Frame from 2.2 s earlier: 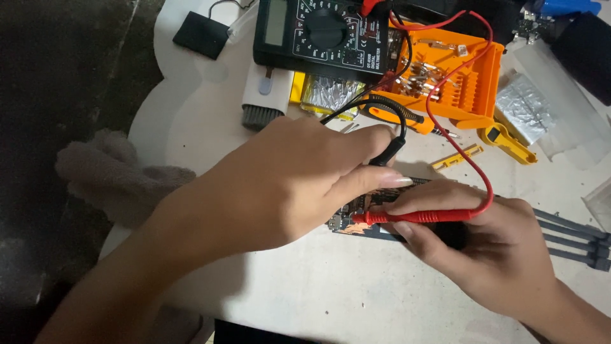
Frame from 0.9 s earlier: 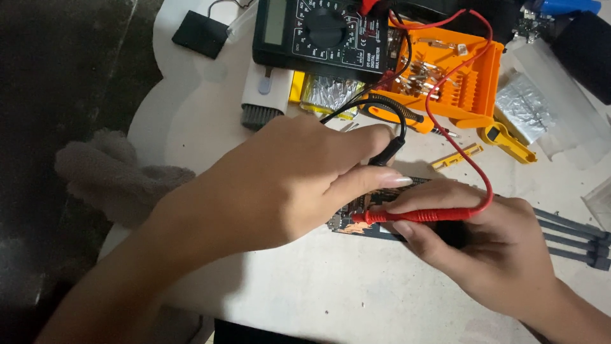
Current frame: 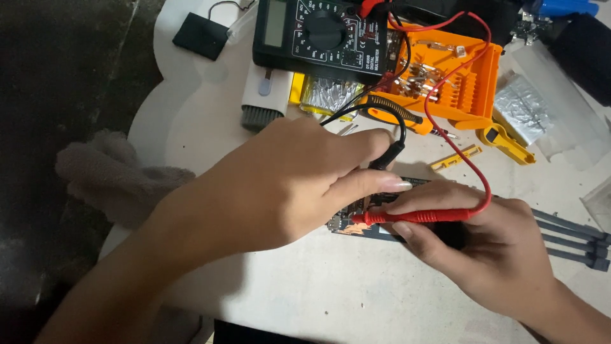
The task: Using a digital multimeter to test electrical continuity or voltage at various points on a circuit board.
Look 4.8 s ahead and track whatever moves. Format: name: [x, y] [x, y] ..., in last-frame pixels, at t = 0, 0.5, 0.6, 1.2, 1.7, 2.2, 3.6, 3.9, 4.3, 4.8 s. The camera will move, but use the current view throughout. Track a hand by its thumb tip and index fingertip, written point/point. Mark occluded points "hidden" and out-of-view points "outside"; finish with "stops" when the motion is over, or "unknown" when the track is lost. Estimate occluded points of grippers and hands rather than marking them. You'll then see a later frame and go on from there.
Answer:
left hand: [391, 189]/[358, 186] [391, 188]/[348, 185] [392, 188]/[343, 185] [392, 189]/[357, 186] [391, 190]/[360, 175] [391, 190]/[346, 183] [393, 191]/[351, 185] [392, 191]/[357, 182] [395, 195]/[359, 183] [393, 192]/[364, 178]

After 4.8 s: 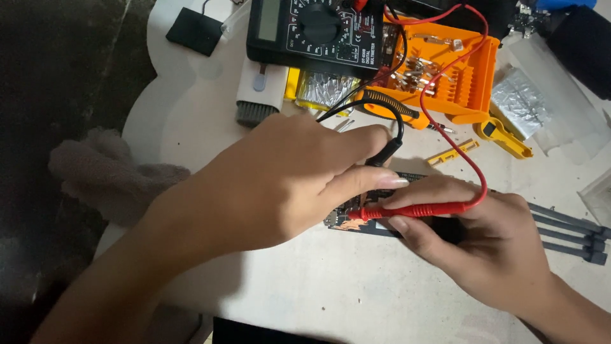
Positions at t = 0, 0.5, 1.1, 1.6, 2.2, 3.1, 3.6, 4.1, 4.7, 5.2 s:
left hand: [388, 187]/[359, 173] [387, 187]/[352, 181] [388, 189]/[352, 177] [387, 187]/[356, 178] [387, 186]/[350, 180] [389, 187]/[354, 178] [388, 184]/[343, 186] stops

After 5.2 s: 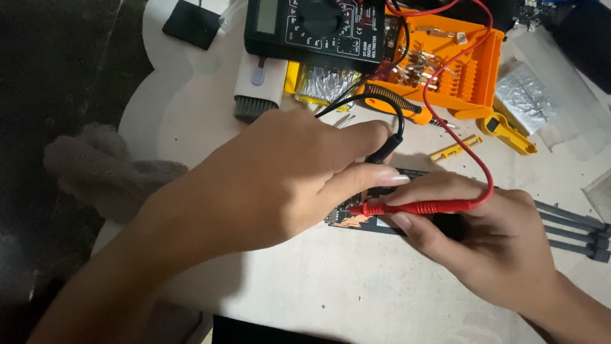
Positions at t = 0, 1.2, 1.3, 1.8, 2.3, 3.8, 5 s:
red multimeter probe: [411, 207] [410, 214] [410, 215] [409, 215] [406, 221] stops
left hand: [390, 182]/[344, 182] [389, 178]/[353, 172] [389, 180]/[349, 177] [389, 177]/[350, 172] [390, 179]/[355, 170] [394, 174]/[342, 181] [394, 167]/[348, 166]
right hand: [398, 221]/[388, 204] [396, 226]/[382, 210] stops

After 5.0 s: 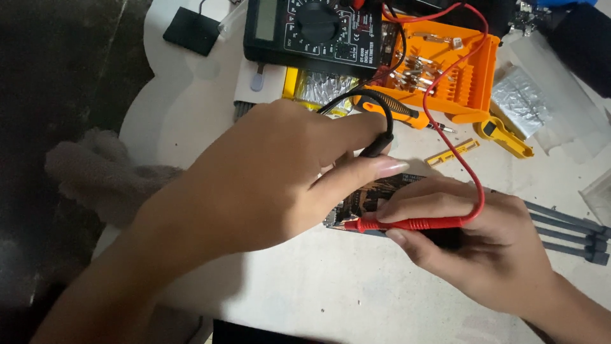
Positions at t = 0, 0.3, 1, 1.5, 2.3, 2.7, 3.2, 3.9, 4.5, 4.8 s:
red multimeter probe: [404, 224] [404, 224] [404, 224] [405, 223] [403, 223] [405, 223] [405, 222] [404, 222] [455, 186] [439, 189]
black multimeter probe: [371, 151] [375, 156] [380, 144] [380, 146] [365, 157] [365, 158] [360, 157] [359, 153] [371, 159] [374, 165]
left hand: [390, 172]/[346, 171] [391, 175]/[339, 183] [394, 161]/[372, 152] [391, 164]/[366, 160] [385, 174]/[336, 181] [386, 172]/[339, 179] [381, 170]/[330, 179] [382, 167]/[328, 176] [390, 179]/[366, 179] [393, 198]/[372, 188]
right hand: [394, 235]/[381, 218] [395, 237]/[382, 219] [395, 236]/[382, 219] [395, 237]/[383, 219] [396, 235]/[384, 217] [397, 236]/[383, 218] [397, 236]/[385, 216] [398, 237]/[386, 215] [443, 192]/[436, 181] [424, 197]/[413, 185]

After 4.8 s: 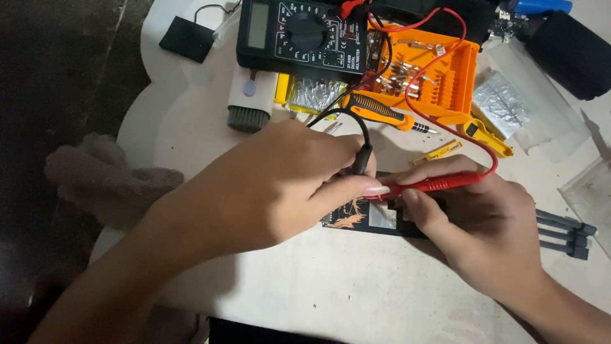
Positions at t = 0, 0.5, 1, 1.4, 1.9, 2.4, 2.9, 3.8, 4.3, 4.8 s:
red multimeter probe: [422, 186] [419, 187] [419, 186] [420, 187] [419, 187] [421, 187] [419, 187] [423, 185] [412, 176] [489, 141]
black multimeter probe: [359, 164] [362, 162] [362, 162] [364, 163] [364, 164] [366, 163] [365, 164] [364, 174] [371, 186] [337, 176]
left hand: [377, 195]/[358, 186] [380, 190]/[364, 184] [381, 192]/[360, 195] [381, 194]/[366, 188] [380, 194]/[359, 188] [382, 191]/[360, 193] [382, 196]/[361, 189] [366, 207]/[367, 182] [368, 217]/[355, 189] [362, 201]/[358, 187]
right hand: [408, 194]/[398, 184] [407, 194]/[396, 186] [408, 193]/[397, 185] [407, 193]/[393, 185] [408, 194]/[398, 183] [409, 193]/[397, 185] [408, 192]/[397, 184] [409, 195]/[390, 184] [379, 197]/[375, 180] [464, 150]/[449, 132]

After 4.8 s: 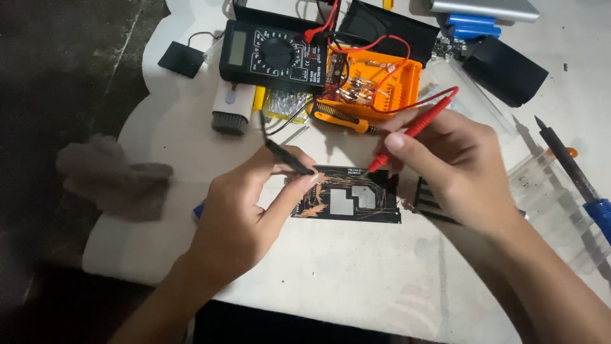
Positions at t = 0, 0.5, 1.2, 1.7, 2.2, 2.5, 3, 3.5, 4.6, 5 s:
red multimeter probe: [409, 134] [423, 135] [406, 173] [413, 158] [392, 165] [392, 165] [390, 166] [386, 166] [388, 170] [389, 171]
black multimeter probe: [290, 160] [286, 176] [279, 214] [303, 167] [285, 173] [286, 176] [288, 178] [294, 179] [350, 174] [353, 172]
black plastic battery holder: [439, 203] [439, 203] [455, 229] [447, 222] stops
left hand: [310, 179]/[307, 168] [314, 225]/[294, 155] [311, 235]/[286, 210] [312, 180]/[337, 188] [313, 186]/[327, 170] [314, 186]/[328, 169] [316, 186]/[320, 159] [317, 185]/[323, 165] [362, 183]/[360, 180] [364, 182]/[361, 179]
right hand: [391, 141]/[381, 129] [401, 143]/[387, 133] [396, 234]/[381, 191] [396, 175]/[381, 176] [378, 177]/[367, 182] [378, 177]/[370, 179] [377, 179]/[368, 181] [371, 185]/[367, 179] [365, 194]/[358, 187] [365, 198]/[358, 187]

